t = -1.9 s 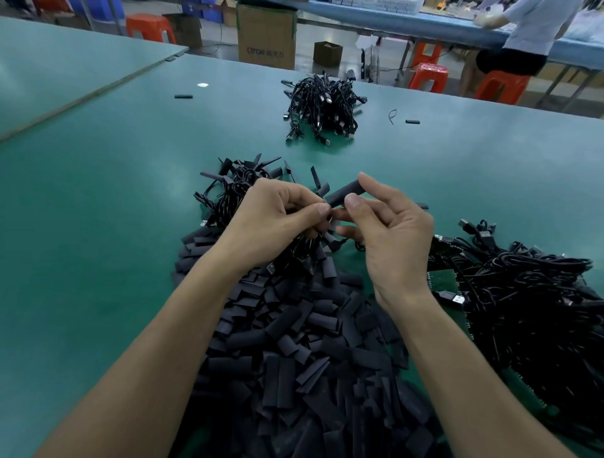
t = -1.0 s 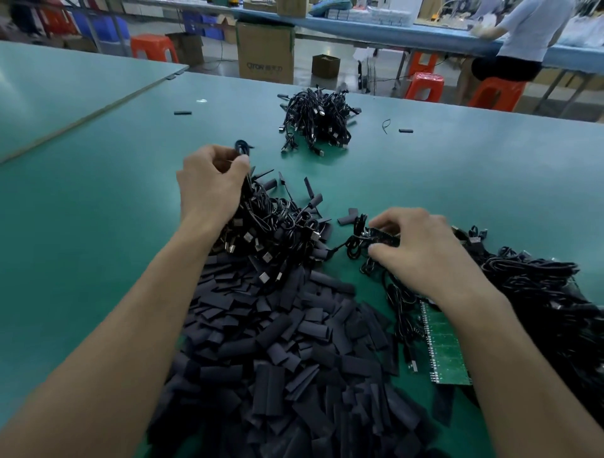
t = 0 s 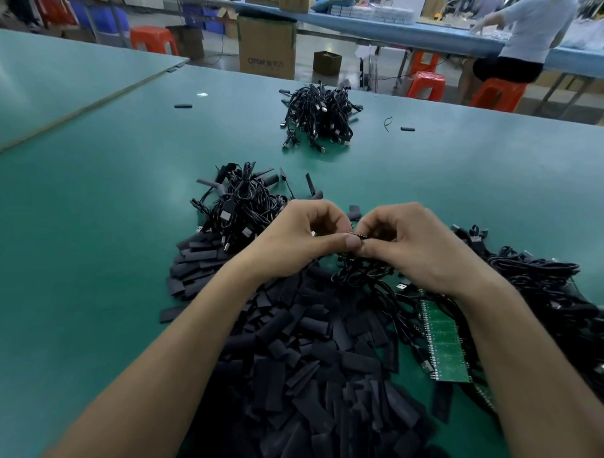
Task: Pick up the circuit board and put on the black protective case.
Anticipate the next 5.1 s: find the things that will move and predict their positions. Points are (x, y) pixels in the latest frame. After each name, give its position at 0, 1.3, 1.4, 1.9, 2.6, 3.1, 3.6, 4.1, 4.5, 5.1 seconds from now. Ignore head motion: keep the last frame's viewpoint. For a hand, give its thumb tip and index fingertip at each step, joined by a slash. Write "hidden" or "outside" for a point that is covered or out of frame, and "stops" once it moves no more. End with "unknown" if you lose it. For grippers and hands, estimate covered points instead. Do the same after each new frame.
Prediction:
green circuit board strip with cables: (362, 240) (371, 255) (373, 254) (385, 247) hidden hidden hidden hidden hidden hidden
small circuit board with black cable: hidden (301, 176) (300, 174) (307, 171) (326, 189) (330, 197) (334, 198) (335, 200) (330, 202) (325, 204)
black protective sleeve: hidden hidden hidden hidden (322, 228) (364, 201) (369, 202) (363, 203) (355, 205) (349, 205)
left hand: (357, 242)/(348, 238) (296, 157)/(311, 169) (293, 158)/(311, 160) (306, 181)/(303, 170) (319, 194)/(317, 187) (325, 207)/(322, 191) (329, 208)/(325, 194) (330, 210)/(327, 198) (326, 207)/(326, 199) (322, 208)/(315, 198)
right hand: (350, 247)/(355, 247) (357, 274)/(363, 255) (327, 273)/(325, 248) (283, 337)/(271, 300) (319, 237)/(318, 242) (353, 205)/(358, 179) (359, 204)/(362, 190) (355, 201)/(356, 192) (344, 207)/(348, 189) (329, 208)/(330, 195)

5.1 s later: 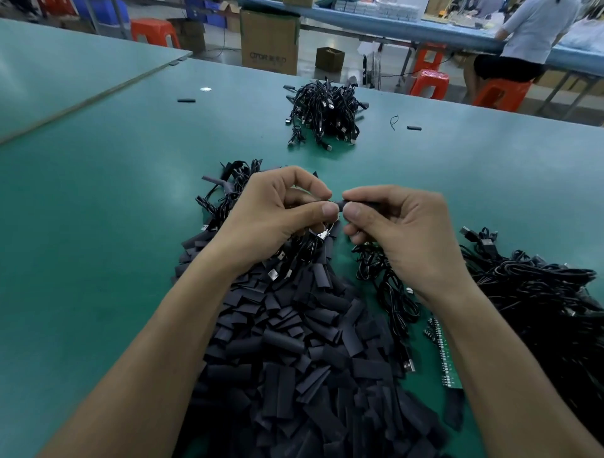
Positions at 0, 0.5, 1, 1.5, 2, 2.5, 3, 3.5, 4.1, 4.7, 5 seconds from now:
green circuit board strip with cables: (399, 251) (399, 251) (399, 251) (399, 251) (399, 251) (399, 251) (399, 251) (399, 251) (399, 251) (375, 240) (383, 219)
small circuit board with black cable: (339, 205) (343, 207) (344, 205) (345, 201) (346, 205) (346, 207) (344, 203) (348, 206) (295, 167) (280, 189) hidden
black protective sleeve: (363, 207) (366, 208) (370, 208) (372, 204) (371, 206) (371, 202) (364, 192) (364, 194) (303, 136) hidden hidden
left hand: (336, 209)/(328, 199) (337, 199)/(326, 210) (336, 201)/(326, 212) (334, 198)/(332, 217) (332, 206)/(336, 221) (337, 211)/(344, 223) (340, 204)/(347, 219) (344, 210)/(352, 222) (300, 192)/(291, 172) (298, 191)/(280, 178) (352, 215)/(343, 208)
right hand: (342, 210)/(344, 196) (354, 207)/(357, 197) (355, 206)/(359, 193) (362, 202)/(365, 191) (360, 202)/(361, 194) (360, 198)/(386, 169) (371, 192)/(385, 166) (377, 185)/(378, 170) (353, 224)/(369, 189) (365, 241)/(361, 240) (361, 218)/(358, 220)

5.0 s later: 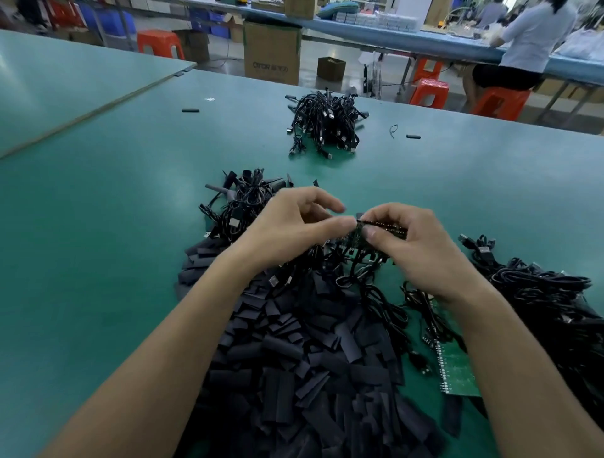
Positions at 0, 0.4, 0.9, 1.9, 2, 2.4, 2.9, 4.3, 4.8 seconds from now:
green circuit board strip with cables: (380, 228) (372, 231) (372, 236) (384, 262) stops
small circuit board with black cable: hidden hidden hidden (263, 140) (258, 142) (275, 141) (319, 181) (338, 213) (341, 221)
black protective sleeve: hidden hidden hidden hidden hidden hidden (364, 190) (367, 215) (364, 222)
left hand: (351, 223)/(343, 216) (353, 240)/(346, 237) (352, 248)/(350, 249) (256, 146)/(278, 144) (255, 153)/(275, 143) (263, 152)/(269, 144) (307, 181)/(322, 173) (324, 212)/(332, 207) (337, 223)/(332, 215)
right hand: (360, 226)/(357, 228) (353, 240)/(357, 238) (360, 249)/(359, 246) (275, 282)/(264, 274) (241, 295)/(254, 289) (261, 280)/(259, 287) (358, 191)/(350, 175) (353, 221)/(353, 199) (349, 227)/(346, 208)

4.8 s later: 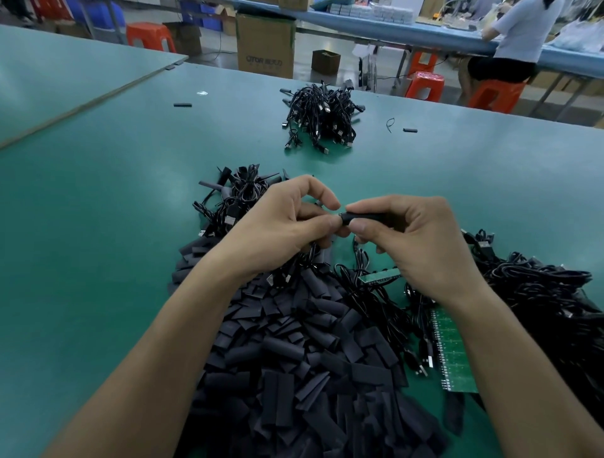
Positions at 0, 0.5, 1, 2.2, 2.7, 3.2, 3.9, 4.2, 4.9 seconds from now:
green circuit board strip with cables: (380, 276) (380, 276) (380, 276) (384, 268) (387, 248) (392, 238) (394, 246) (414, 231) hidden
small circuit board with black cable: (340, 218) (344, 219) (347, 213) (285, 164) (294, 195) hidden hidden hidden hidden
black protective sleeve: (363, 219) (366, 219) (366, 201) (280, 131) hidden hidden hidden hidden hidden
small circuit board with black cable: hidden hidden hidden hidden hidden hidden hidden (334, 203) (308, 156)
left hand: (336, 221)/(330, 213) (344, 224)/(337, 235) (341, 218)/(345, 228) (299, 179)/(287, 168) (308, 186)/(294, 183) (377, 241)/(361, 238) (373, 250)/(369, 252) (335, 179)/(339, 191) (300, 161)/(321, 140)
right hand: (348, 224)/(345, 205) (349, 225)/(348, 203) (371, 203)/(381, 184) (360, 280)/(355, 267) (361, 252)/(371, 250) (362, 243)/(368, 241) (375, 268)/(372, 256) (382, 242)/(390, 238) (331, 298)/(349, 286)

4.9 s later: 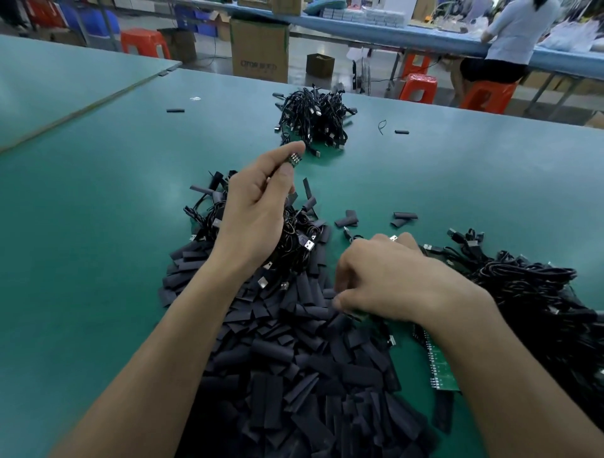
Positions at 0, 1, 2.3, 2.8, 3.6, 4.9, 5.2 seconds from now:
small circuit board with black cable: (293, 160) (299, 161) (340, 206) (341, 210) (342, 214) (341, 226) (340, 226)
black protective sleeve: hidden hidden (370, 211) (375, 213) (370, 216) (368, 231) (366, 231)
left hand: (285, 164)/(305, 144) (294, 175)/(298, 156) (330, 214)/(331, 207) (332, 217)/(332, 210) (332, 216)/(334, 214) (334, 226)/(336, 225) (332, 226)/(333, 225)
right hand: (320, 299)/(338, 287) (328, 361)/(330, 341) (367, 205)/(368, 193) (355, 212)/(362, 200) (355, 220)/(358, 201) (354, 239)/(354, 217) (350, 237)/(351, 221)

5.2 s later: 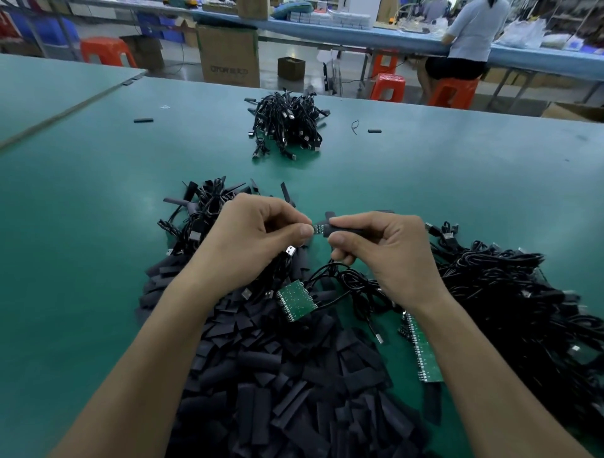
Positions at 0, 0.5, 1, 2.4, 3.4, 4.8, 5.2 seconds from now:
green circuit board strip with cables: (296, 300) (296, 300) (296, 300) (296, 300) (296, 300) (334, 224) (335, 224)
small circuit board with black cable: (318, 229) (317, 228) (318, 228) (320, 221) (272, 193) hidden hidden
black protective sleeve: (344, 231) (340, 231) (340, 229) (335, 207) (277, 168) hidden hidden
left hand: (310, 229)/(312, 228) (313, 230)/(312, 229) (316, 224)/(304, 246) (317, 225)/(324, 245) (286, 213)/(267, 183) (337, 239)/(320, 239) (335, 240)/(328, 238)
right hand: (329, 239)/(329, 223) (325, 236)/(326, 219) (327, 232)/(326, 220) (339, 201)/(345, 185) (310, 231)/(322, 192) (331, 231)/(333, 230) (336, 231)/(318, 230)

